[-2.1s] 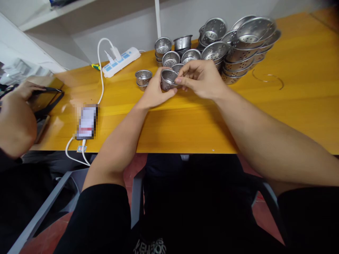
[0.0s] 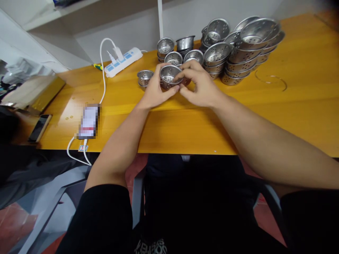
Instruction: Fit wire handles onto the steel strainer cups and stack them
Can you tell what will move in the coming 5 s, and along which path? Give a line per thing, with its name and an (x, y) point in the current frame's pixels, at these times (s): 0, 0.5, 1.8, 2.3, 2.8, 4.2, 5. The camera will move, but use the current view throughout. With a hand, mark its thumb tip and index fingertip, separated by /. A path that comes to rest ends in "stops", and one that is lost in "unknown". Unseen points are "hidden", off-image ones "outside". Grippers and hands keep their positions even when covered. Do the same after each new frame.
small steel strainer cup: (171, 76) (199, 89) (199, 81) (199, 81) (199, 81) (199, 81) hidden
small steel strainer cup: (145, 77) (145, 77) (145, 69) (146, 70) (148, 71) hidden (167, 76)
thin curved wire handle: (260, 78) (260, 78) (260, 78) hidden hidden (208, 48) (186, 65)
left hand: (180, 88)/(172, 66) (170, 77)/(163, 60) (157, 74)/(143, 63) (160, 75)/(145, 64) (161, 76)/(148, 65) unknown
right hand: (174, 89)/(171, 83) (201, 93)/(207, 89) (249, 92)/(264, 95) unknown

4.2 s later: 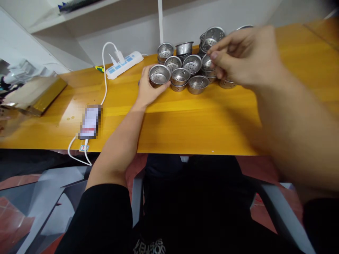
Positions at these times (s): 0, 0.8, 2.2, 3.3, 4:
small steel strainer cup: hidden (167, 79) (173, 83) stops
thin curved wire handle: (205, 55) (185, 70) (179, 75) (175, 85) (176, 83)
right hand: (197, 61)/(208, 61) (179, 75)/(182, 72) (175, 78)/(179, 78) (171, 88)/(182, 82) (175, 84)/(180, 83)

